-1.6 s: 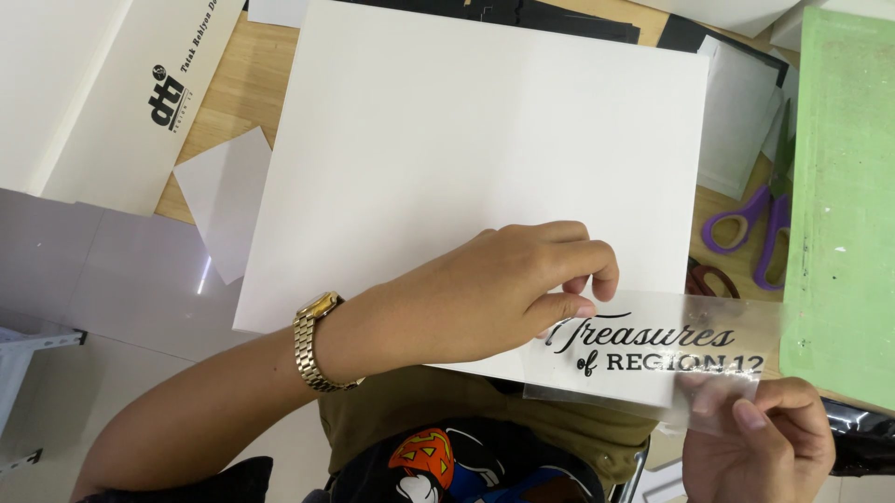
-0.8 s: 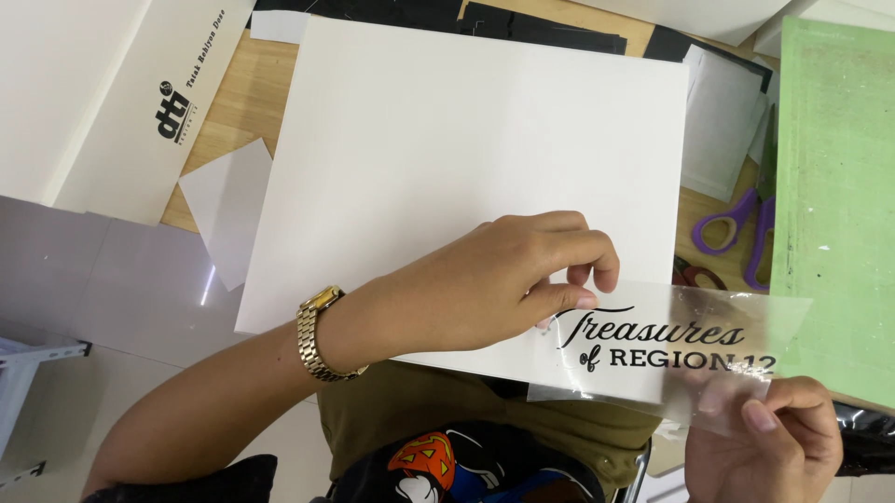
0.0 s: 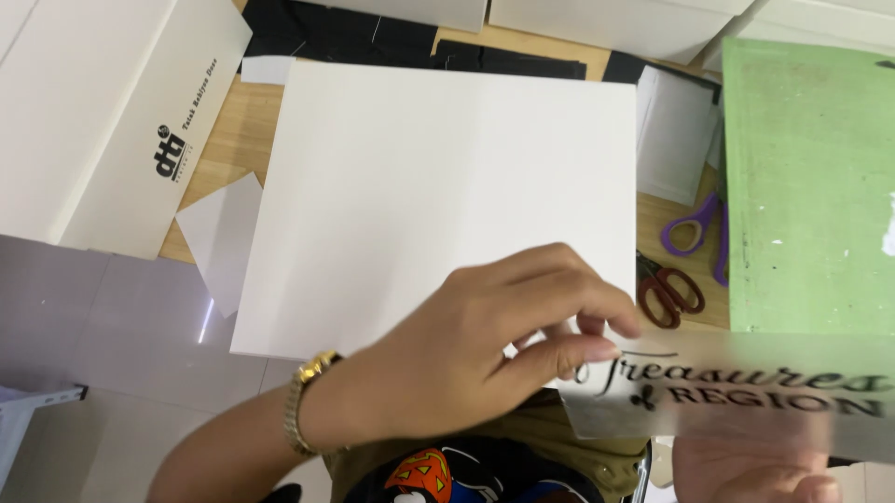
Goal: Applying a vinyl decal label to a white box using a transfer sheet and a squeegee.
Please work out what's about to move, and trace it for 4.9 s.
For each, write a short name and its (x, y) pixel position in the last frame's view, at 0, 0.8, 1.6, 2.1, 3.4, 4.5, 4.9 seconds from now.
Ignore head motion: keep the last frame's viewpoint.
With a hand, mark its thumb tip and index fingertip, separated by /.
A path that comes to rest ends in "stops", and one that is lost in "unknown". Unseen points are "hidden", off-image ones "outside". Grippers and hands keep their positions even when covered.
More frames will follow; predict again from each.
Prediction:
clear transfer sheet: (741, 388) (791, 367) (797, 367) (790, 340) (638, 385) (642, 369) (646, 374)
black "Treasures of Region 12" vinyl decal: (748, 386) (794, 378) (798, 378) (783, 349) (629, 391) (633, 377) (638, 377)
left hand: (607, 350)/(637, 338) (614, 372)/(625, 355) (619, 370)/(627, 352) (626, 370)/(632, 346) (531, 413)/(567, 311) (531, 378)/(535, 260) (531, 379)/(544, 270)
right hand: (789, 400)/(788, 388) (647, 427)/(636, 396) (657, 432)/(636, 394) (655, 427)/(642, 399) (764, 400)/(769, 376) (774, 403)/(779, 391) (779, 400)/(779, 397)

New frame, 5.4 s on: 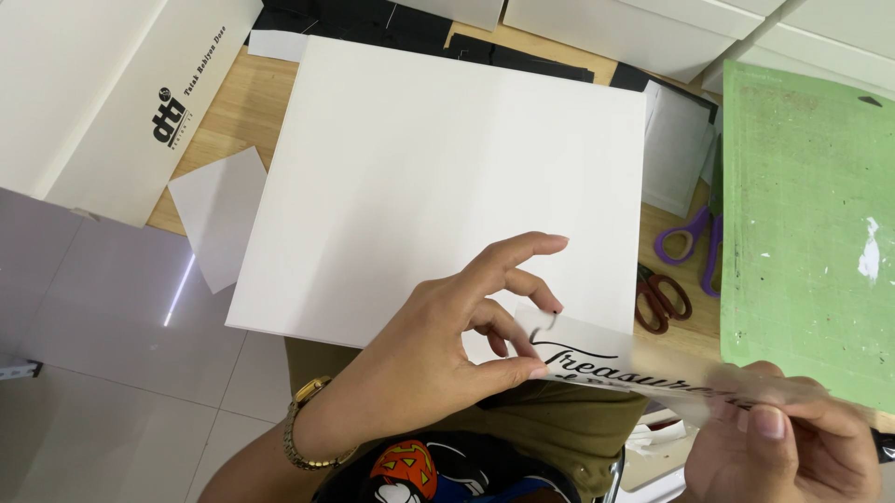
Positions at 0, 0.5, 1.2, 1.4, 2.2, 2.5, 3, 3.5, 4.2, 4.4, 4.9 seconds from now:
clear transfer sheet: (654, 374) (652, 363) (662, 366) (660, 365) (608, 348) (573, 343) (557, 331) (549, 329) (545, 320) (544, 315) (549, 321)
black "Treasures of Region 12" vinyl decal: (643, 377) (638, 370) (656, 370) (654, 367) (605, 344) (571, 339) (554, 327) (547, 324) (546, 317) (544, 312) (549, 320)
left hand: (545, 375)/(560, 243) (542, 374)/(554, 259) (549, 343)/(565, 343) (548, 341)/(564, 340) (508, 342)/(518, 274) (483, 341)/(483, 273) (472, 326)/(482, 283) (466, 316)/(476, 277) (467, 311)/(478, 280) (467, 310)/(477, 280) (470, 322)/(477, 290)
right hand: (768, 407)/(769, 402) (765, 411)/(770, 408) (784, 387)/(783, 389) (786, 378)/(784, 385) (703, 355)/(712, 355) (663, 351)/(668, 351) (638, 343)/(642, 339) (626, 340)/(635, 336) (640, 335)/(634, 328) (638, 323)/(629, 319) (639, 303)/(635, 302)

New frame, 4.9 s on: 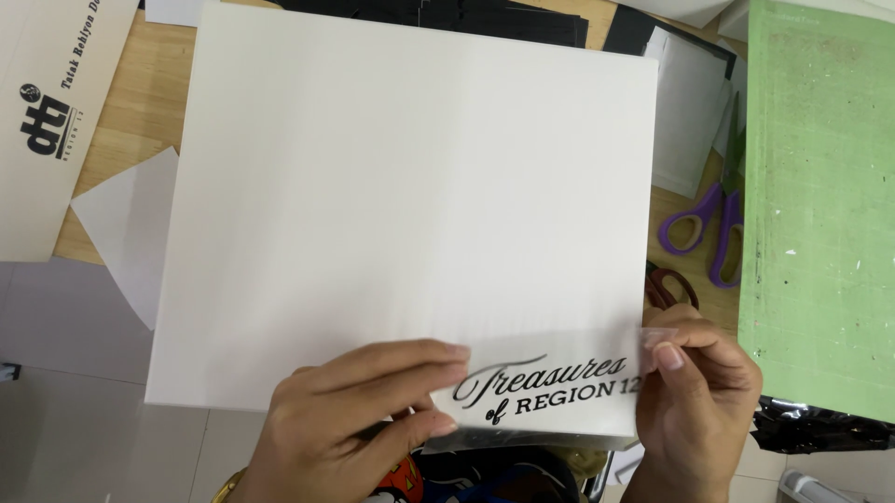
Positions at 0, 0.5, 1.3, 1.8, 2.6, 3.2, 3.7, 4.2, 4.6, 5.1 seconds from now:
clear transfer sheet: (551, 387) (546, 372) (542, 372) (543, 377) (538, 378) stops
black "Treasures of Region 12" vinyl decal: (551, 386) (544, 368) (540, 368) (540, 373) (536, 375) stops
left hand: (452, 409)/(458, 372) (449, 393)/(463, 344) (449, 394)/(461, 346) (451, 397)/(465, 353) (442, 394)/(462, 350) (441, 392)/(461, 349) (438, 392)/(461, 349) stops
right hand: (658, 344)/(653, 343) (634, 331)/(643, 329) (632, 335)/(646, 332) (632, 338)/(646, 336) (631, 344)/(644, 344) stops

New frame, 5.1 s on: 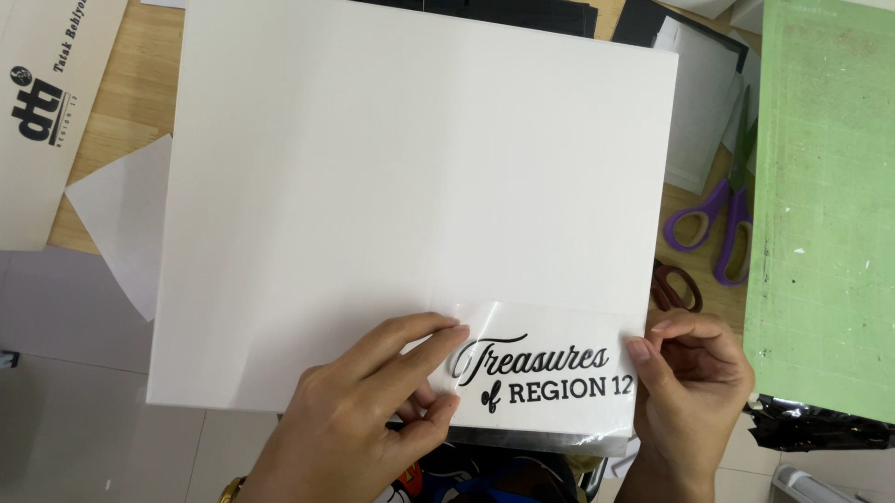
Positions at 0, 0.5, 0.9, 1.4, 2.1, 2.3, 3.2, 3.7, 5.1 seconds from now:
clear transfer sheet: (543, 377) (548, 378) (567, 380) (567, 380) (513, 335) (481, 315) (496, 298) (511, 300) (511, 300)
black "Treasures of Region 12" vinyl decal: (541, 373) (550, 376) (574, 376) (574, 376) (518, 328) (488, 305) (505, 294) (524, 288) (524, 288)
orange squeegee with black felt edge: hidden hidden hidden hidden hidden hidden (482, 257) (558, 232) (518, 313)
left hand: (438, 383)/(467, 344) (425, 388)/(438, 327) (464, 442)/(497, 389) (466, 405)/(528, 356) (424, 379)/(387, 357) (392, 368)/(374, 339) (373, 328)/(388, 328) (368, 329)/(388, 334) (395, 359)/(398, 348)
right hand: (631, 339)/(661, 336) (646, 338)/(663, 332) (656, 289)/(658, 277) (633, 226)/(631, 220) (605, 153)/(600, 173) (568, 161)/(576, 151) (482, 293)/(470, 202) (524, 262)/(546, 171) (514, 310)/(532, 232)

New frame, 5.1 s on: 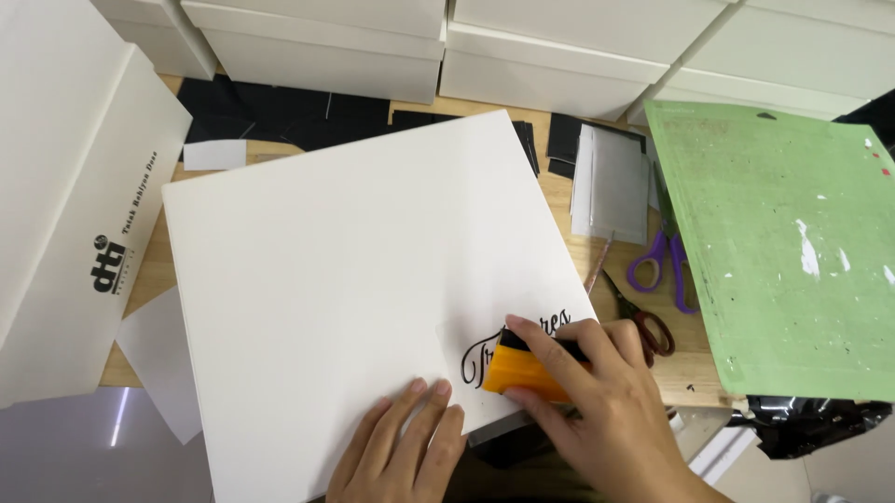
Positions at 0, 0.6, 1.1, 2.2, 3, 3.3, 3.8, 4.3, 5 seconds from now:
clear transfer sheet: (529, 363) (529, 363) (529, 363) (529, 363) (542, 354) (544, 351) (539, 344) stops
orange squeegee with black felt edge: (538, 366) (628, 285) (580, 295) (632, 327) stops
left hand: (458, 417)/(456, 409) (452, 408)/(456, 410) (453, 397)/(451, 418) (472, 413)/(482, 414) (472, 375)/(503, 375) (499, 374)/(504, 358) (449, 373)/(449, 331) (451, 371)/(450, 346) (452, 368)/(449, 346)
right hand: (534, 364)/(536, 299) (602, 335)/(599, 260) (554, 358)/(551, 296) (621, 340)/(643, 299) (546, 404)/(546, 378) (521, 374)/(524, 379) (531, 359)/(529, 368) (534, 352)/(534, 364) (546, 342)/(546, 358)

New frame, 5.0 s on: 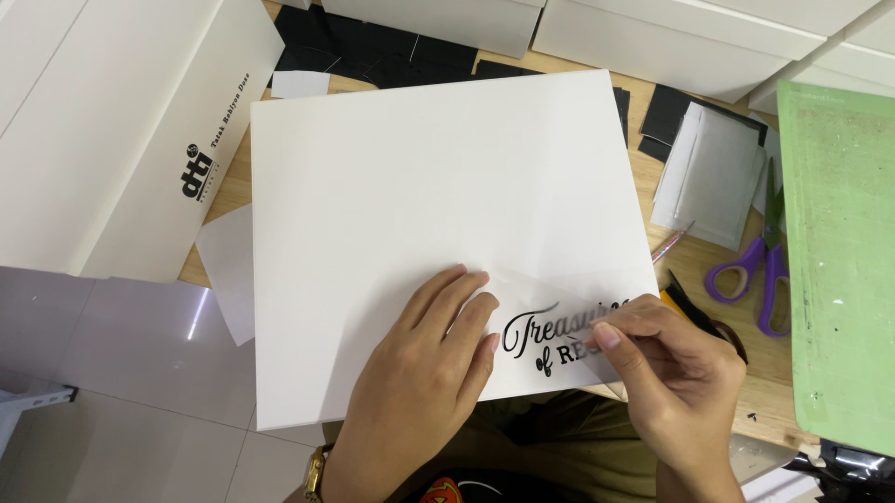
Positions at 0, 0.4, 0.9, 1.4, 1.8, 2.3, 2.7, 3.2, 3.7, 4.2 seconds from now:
clear transfer sheet: (587, 327) (596, 321) (618, 312) (658, 306) (705, 289) (748, 286) (771, 290) (803, 461) outside outside
left hand: (492, 330)/(493, 307) (493, 332)/(494, 307) (493, 333)/(495, 309) (495, 335)/(492, 313) (495, 337)/(491, 312) (500, 338)/(495, 312) (502, 337)/(496, 311) (664, 480)/(632, 325) outside/(797, 388) outside/(814, 386)
right hand: (599, 326)/(595, 342) (620, 324)/(618, 337) (664, 324)/(661, 332) (720, 331)/(717, 339) (787, 321)/(780, 333) (859, 306)/(848, 331) outside outside outside outside

